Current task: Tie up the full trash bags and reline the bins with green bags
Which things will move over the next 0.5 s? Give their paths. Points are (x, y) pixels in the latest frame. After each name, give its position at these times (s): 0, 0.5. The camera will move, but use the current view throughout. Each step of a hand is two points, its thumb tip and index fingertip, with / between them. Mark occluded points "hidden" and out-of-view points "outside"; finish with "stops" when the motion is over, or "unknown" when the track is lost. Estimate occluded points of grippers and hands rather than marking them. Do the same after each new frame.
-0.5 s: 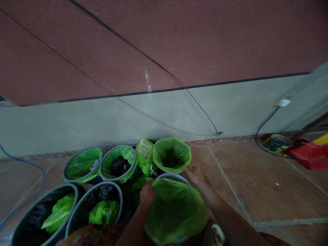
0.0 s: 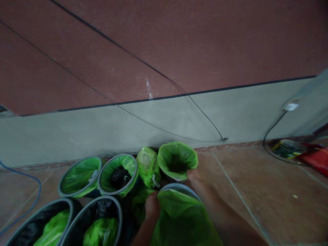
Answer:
left hand: (156, 200)/(159, 196) (163, 194)/(162, 187)

